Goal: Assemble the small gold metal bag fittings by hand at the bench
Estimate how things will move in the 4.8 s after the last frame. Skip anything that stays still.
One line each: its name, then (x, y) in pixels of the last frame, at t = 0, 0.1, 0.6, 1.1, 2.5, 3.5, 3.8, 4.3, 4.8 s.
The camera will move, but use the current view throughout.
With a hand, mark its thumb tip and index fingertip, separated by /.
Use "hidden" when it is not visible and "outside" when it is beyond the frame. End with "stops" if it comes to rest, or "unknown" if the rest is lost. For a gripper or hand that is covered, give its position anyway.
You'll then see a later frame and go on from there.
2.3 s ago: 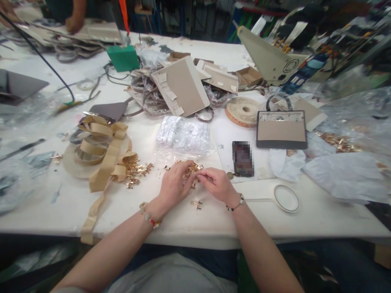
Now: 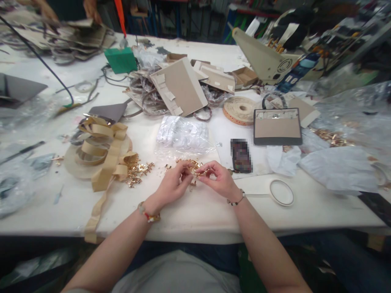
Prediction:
small gold metal fitting: (194, 173) (194, 174) (197, 172) (198, 173) (196, 173) (194, 182) (147, 165) hidden hidden
left hand: (192, 176)/(193, 168) (191, 177)/(194, 168) (191, 173)/(189, 173) (197, 177)/(197, 172) (196, 176)/(196, 177) (187, 181)/(191, 181) (150, 164)/(148, 156) (188, 173)/(191, 170) (205, 178)/(207, 174)
right hand: (198, 177)/(201, 171) (198, 178)/(201, 172) (200, 175)/(204, 170) (200, 177)/(204, 172) (200, 177)/(196, 172) (202, 170)/(202, 177) (201, 171)/(202, 172) (199, 173)/(200, 170) (202, 171)/(205, 167)

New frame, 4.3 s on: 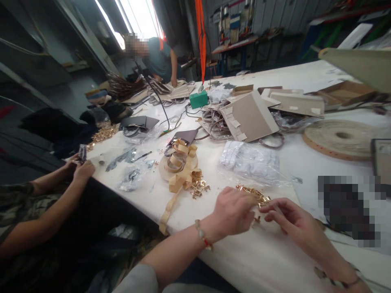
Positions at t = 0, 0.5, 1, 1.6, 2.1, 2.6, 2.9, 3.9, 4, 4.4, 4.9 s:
small gold metal fitting: hidden (274, 214) (262, 205) (267, 209) stops
left hand: (252, 205)/(256, 203) (273, 219)/(276, 215) (260, 203)/(263, 203) (263, 208)/(263, 212) (262, 209)/(263, 211) (261, 206)/(261, 210) (260, 205)/(260, 209) (260, 205)/(257, 208) (259, 204)/(257, 208) (258, 204)/(253, 200) (265, 212)/(263, 207)
right hand: (266, 210)/(266, 207) (269, 209)/(274, 206) (268, 207)/(281, 210) (270, 211)/(285, 215) (271, 213)/(284, 218) (272, 213)/(286, 221) (272, 213)/(286, 222) stops

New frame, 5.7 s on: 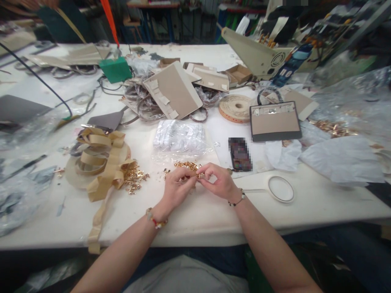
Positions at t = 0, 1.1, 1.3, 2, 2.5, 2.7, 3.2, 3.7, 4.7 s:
thin white tape roll: (281, 189) (281, 189) (281, 189) (280, 190) (280, 189) (271, 189) stops
small gold metal fitting: (199, 176) (185, 169) (183, 169) (196, 176) (199, 173) (197, 175) (199, 173) (198, 174) (142, 176)
left hand: (196, 176)/(196, 179) (183, 166)/(184, 169) (181, 164)/(181, 173) (196, 177)/(197, 177) (197, 178)/(198, 178) (195, 176)/(196, 176) (196, 175)/(201, 173) (196, 175)/(199, 174) (154, 173)/(145, 161)
right hand: (201, 178)/(209, 182) (206, 168)/(204, 171) (204, 170)/(200, 170) (222, 156)/(222, 149) (201, 175)/(200, 172) (199, 178)/(196, 178) (201, 176)/(196, 177) (202, 176)/(199, 180) (203, 170)/(203, 171)

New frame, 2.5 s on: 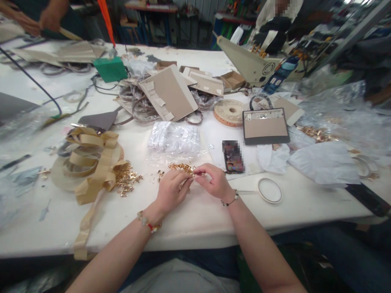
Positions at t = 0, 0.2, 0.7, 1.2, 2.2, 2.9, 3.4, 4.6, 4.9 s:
thin white tape roll: (269, 190) (260, 190) stops
small gold metal fitting: (192, 175) (191, 177) (193, 175) (192, 176) (135, 178) hidden hidden hidden hidden
left hand: (191, 179)/(192, 179) (189, 177)/(190, 177) (190, 177)/(194, 174) (190, 177)/(192, 176) (147, 174)/(139, 162) (169, 178)/(158, 160) (193, 179)/(189, 163) (186, 182)/(190, 170) (187, 182)/(191, 172)
right hand: (195, 177)/(194, 174) (193, 180)/(190, 179) (195, 178)/(190, 179) (196, 177)/(193, 182) (197, 172)/(197, 173) (195, 175)/(195, 173) (193, 176)/(196, 172) (192, 181)/(201, 177) (192, 181)/(198, 178)

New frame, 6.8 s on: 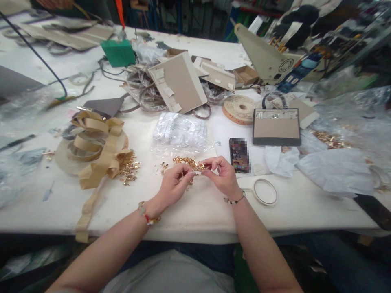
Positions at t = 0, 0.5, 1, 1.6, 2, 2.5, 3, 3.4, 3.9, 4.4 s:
left hand: (194, 172)/(191, 177) (194, 172)/(191, 175) (196, 175)/(196, 173) (197, 175)/(194, 176) (198, 176)/(196, 173) stops
right hand: (202, 170)/(213, 171) (202, 172)/(212, 173) (201, 174)/(210, 172) (205, 172)/(214, 168) (203, 172)/(213, 169) (198, 178)/(211, 173) stops

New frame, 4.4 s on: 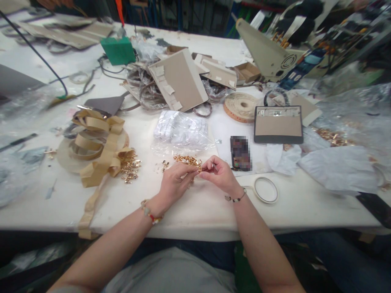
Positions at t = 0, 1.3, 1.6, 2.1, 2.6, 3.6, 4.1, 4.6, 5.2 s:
small gold metal fitting: (199, 169) (198, 170) (178, 163) (186, 166) (189, 166) (196, 170) (195, 171) (202, 175) (138, 157)
left hand: (198, 172)/(198, 171) (195, 169)/(195, 171) (176, 157)/(177, 169) (186, 164)/(185, 166) (191, 167)/(191, 161) (195, 171)/(195, 157) (196, 172)/(199, 172) (202, 184)/(204, 185) (138, 155)/(142, 155)
right hand: (199, 174)/(211, 170) (208, 163)/(209, 167) (213, 160)/(210, 166) (213, 165)/(207, 162) (208, 164)/(201, 154) (201, 171)/(200, 174) (200, 174)/(196, 176) (200, 170)/(203, 178) (204, 163)/(202, 167)

